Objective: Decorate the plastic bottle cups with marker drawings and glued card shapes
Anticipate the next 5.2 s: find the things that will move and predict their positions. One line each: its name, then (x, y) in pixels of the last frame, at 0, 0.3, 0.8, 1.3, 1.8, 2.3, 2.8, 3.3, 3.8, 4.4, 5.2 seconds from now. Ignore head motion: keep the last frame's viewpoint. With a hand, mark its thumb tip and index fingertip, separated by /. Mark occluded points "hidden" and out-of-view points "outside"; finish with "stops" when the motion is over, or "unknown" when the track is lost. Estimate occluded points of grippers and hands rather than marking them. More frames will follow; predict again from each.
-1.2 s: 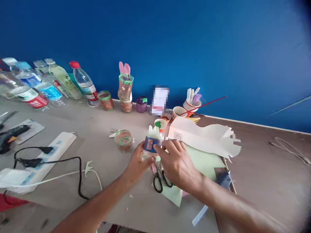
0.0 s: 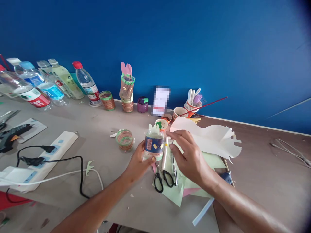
dark blue bottle cup with pale green ears: (154, 144) (153, 145) (153, 145) (152, 144) (152, 144) (153, 144) (153, 144) (157, 142) (151, 127) (155, 134) (153, 138)
white marker with yellow band: (165, 154) (165, 154) (165, 154) (166, 149) (181, 145) (213, 157) (168, 136) (171, 135) (156, 125) (161, 124) (164, 158)
white marker cap: (167, 140) (167, 140) (167, 140) (167, 140) (175, 131) (234, 149) (162, 129) (165, 126) (150, 121) (157, 117) (167, 139)
left hand: (156, 156)/(152, 141) (155, 156)/(154, 142) (152, 154)/(153, 140) (152, 154)/(152, 140) (152, 154)/(151, 139) (153, 153)/(150, 138) (153, 153)/(151, 139) (152, 155)/(149, 135) (145, 147)/(145, 142) (147, 149)/(152, 148) (161, 169)/(164, 167)
right hand: (174, 144)/(165, 134) (191, 144)/(187, 144) (188, 158)/(181, 159) (161, 156)/(163, 154) (181, 146)/(178, 137) (203, 165)/(201, 161) (168, 140)/(162, 141) (170, 138)/(178, 141) (159, 126)/(159, 130) (159, 128)/(158, 128) (158, 152)/(156, 160)

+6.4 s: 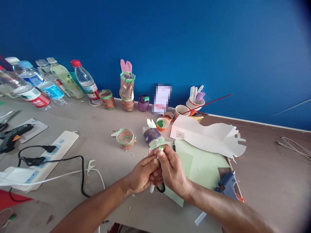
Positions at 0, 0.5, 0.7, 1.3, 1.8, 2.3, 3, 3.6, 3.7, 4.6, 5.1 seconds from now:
dark blue bottle cup with pale green ears: (154, 137) (154, 137) (154, 137) (154, 137) (153, 137) (161, 133) (154, 144) (154, 146) (154, 147) (149, 146) (149, 147)
white marker with yellow band: (153, 184) (158, 183) (156, 172) (161, 171) (173, 128) (180, 132) (183, 144) (201, 120) (191, 107) (141, 89) (148, 96)
white marker cap: (160, 150) (218, 113) (181, 135) (182, 143) stops
left hand: (161, 159)/(156, 169) (163, 172)/(165, 181) (158, 161)/(164, 159) (157, 161)/(162, 158) (156, 164)/(164, 167) (154, 161)/(162, 163) (156, 157)/(156, 143) (161, 164)/(156, 145) (161, 164)/(157, 145) (157, 160)/(155, 143) (157, 162)/(156, 144)
right hand: (159, 149)/(154, 156) (219, 106)/(206, 115) (185, 135)/(182, 140) (166, 183)/(153, 175) (156, 142)/(162, 129) (164, 139)/(171, 129) (169, 157)/(171, 140) (187, 126)/(184, 122) (178, 116)/(174, 110) (140, 102)/(137, 99) (151, 106)/(145, 104)

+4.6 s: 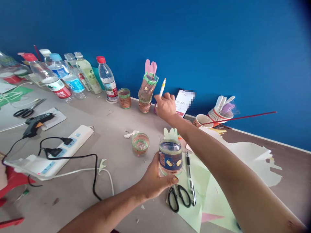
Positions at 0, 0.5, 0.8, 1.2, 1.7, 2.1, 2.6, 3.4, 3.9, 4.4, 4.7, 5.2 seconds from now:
dark blue bottle cup with pale green ears: (171, 159) (171, 160) (169, 160) (169, 159) (170, 160) (170, 159) (172, 159) (177, 161) (174, 158) (177, 159) (172, 156) (170, 154)
white marker with yellow band: (161, 91) (168, 99) (167, 97) (167, 94) (165, 98) (175, 92) (255, 208) (294, 175) outside hidden (260, 178) (224, 174)
left hand: (181, 179)/(173, 154) (181, 181)/(175, 156) (180, 179)/(174, 155) (180, 180)/(174, 154) (181, 180)/(175, 154) (181, 177)/(173, 154) (180, 176)/(172, 154) (182, 178)/(174, 155) (180, 178)/(172, 156) (177, 171)/(176, 153) (175, 165)/(172, 150) (175, 166)/(166, 146)
right hand: (158, 104)/(155, 100) (169, 110)/(162, 107) (170, 109)/(162, 106) (162, 105)/(160, 101) (169, 110)/(161, 108) (170, 103)/(165, 94) (297, 203)/(254, 196) outside/(295, 173) unknown

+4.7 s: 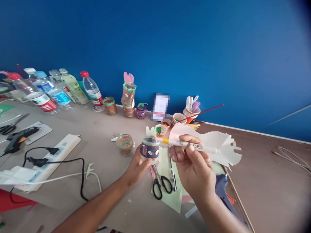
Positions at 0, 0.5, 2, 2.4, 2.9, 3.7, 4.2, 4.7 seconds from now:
white marker with yellow band: (187, 145) (179, 152) (175, 156) (172, 157) stops
right hand: (191, 145)/(185, 141) (168, 151)/(168, 148) (162, 151)/(160, 150) (158, 151)/(158, 150) (157, 153)/(156, 151) (157, 153)/(155, 152) (157, 152)/(156, 150) (158, 151)/(157, 148)

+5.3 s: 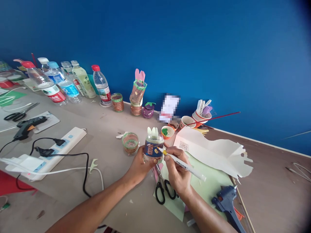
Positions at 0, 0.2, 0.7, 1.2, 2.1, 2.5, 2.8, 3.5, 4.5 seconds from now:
white marker with yellow band: (181, 163) (181, 163) (178, 165) (180, 163) (175, 165) (178, 164) (179, 162) (180, 161) (186, 156)
right hand: (168, 156)/(166, 155) (167, 156)/(166, 155) (165, 157)/(164, 156) (167, 155)/(166, 154) (163, 158)/(161, 156) (165, 157)/(164, 155) (165, 155)/(165, 153) (166, 154)/(165, 153) (173, 149)/(172, 150)

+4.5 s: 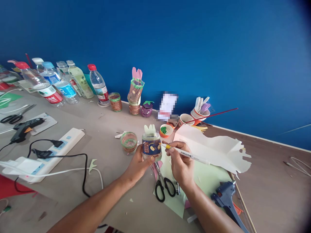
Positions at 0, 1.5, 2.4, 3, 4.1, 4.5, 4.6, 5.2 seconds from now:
white marker with yellow band: (185, 153) (187, 152) (185, 152) (186, 153) (189, 152) (188, 153) (188, 153) (180, 162)
right hand: (171, 147)/(170, 148) (172, 146)/(172, 149) (172, 147)/(170, 149) (172, 148)/(170, 149) (176, 146)/(175, 148) (173, 147)/(172, 149) (173, 147)/(172, 149) (165, 156)/(164, 157)

